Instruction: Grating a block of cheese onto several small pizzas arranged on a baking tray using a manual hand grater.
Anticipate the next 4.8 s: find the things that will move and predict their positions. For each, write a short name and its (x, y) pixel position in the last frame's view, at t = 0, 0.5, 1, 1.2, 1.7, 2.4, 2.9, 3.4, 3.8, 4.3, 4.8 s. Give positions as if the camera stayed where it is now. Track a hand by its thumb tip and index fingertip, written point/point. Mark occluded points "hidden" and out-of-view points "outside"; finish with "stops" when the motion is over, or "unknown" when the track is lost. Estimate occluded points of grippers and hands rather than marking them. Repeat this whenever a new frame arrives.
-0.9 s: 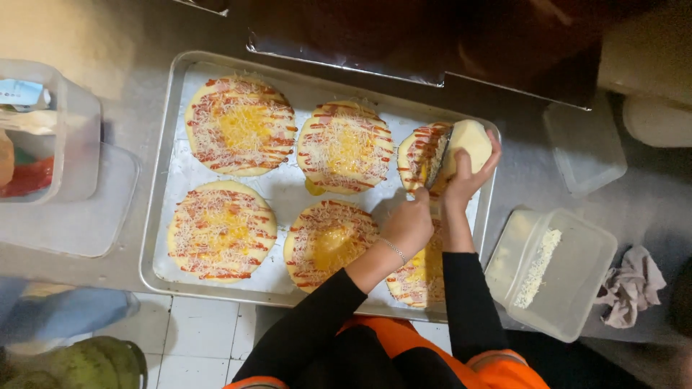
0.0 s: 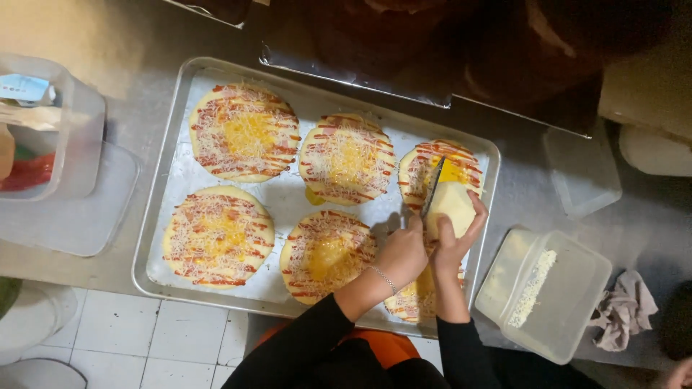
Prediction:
block of pale cheese: (451, 209) (474, 212) (483, 232) (499, 226) (517, 211) (506, 190) (491, 166) (478, 176) (490, 199) (557, 215) (600, 303)
metal hand grater: (432, 188) (448, 206) (463, 210) (476, 212) (490, 205) (484, 175) (467, 159) (454, 165) (467, 190) (476, 175) (534, 259)
left hand: (420, 248)/(417, 226) (428, 266)/(427, 240) (442, 268)/(442, 248) (463, 269)/(461, 251) (480, 260)/(474, 250) (477, 232)/(471, 211) (460, 213)/(456, 192) (445, 222)/(442, 204) (460, 249)/(453, 234) (460, 229)/(457, 209) (504, 300)/(492, 296)
right hand: (442, 216)/(472, 195) (465, 217)/(492, 204) (477, 238)/(504, 224) (494, 229)/(514, 224) (514, 212)/(531, 213) (500, 193)/(525, 183) (485, 166)/(509, 157) (471, 180)/(494, 168) (478, 199)/(504, 190) (561, 222)/(592, 231) (601, 311)/(624, 310)

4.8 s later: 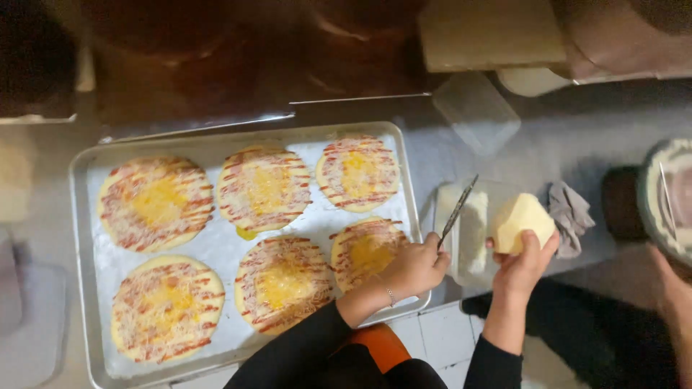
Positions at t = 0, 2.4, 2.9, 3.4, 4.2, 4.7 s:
block of pale cheese: (521, 223) (476, 202) stops
metal hand grater: (458, 207) hidden (484, 222) stops
metal baking tray of six pizzas: (249, 246) (249, 246) (249, 246) (249, 246) (249, 246) (272, 233)

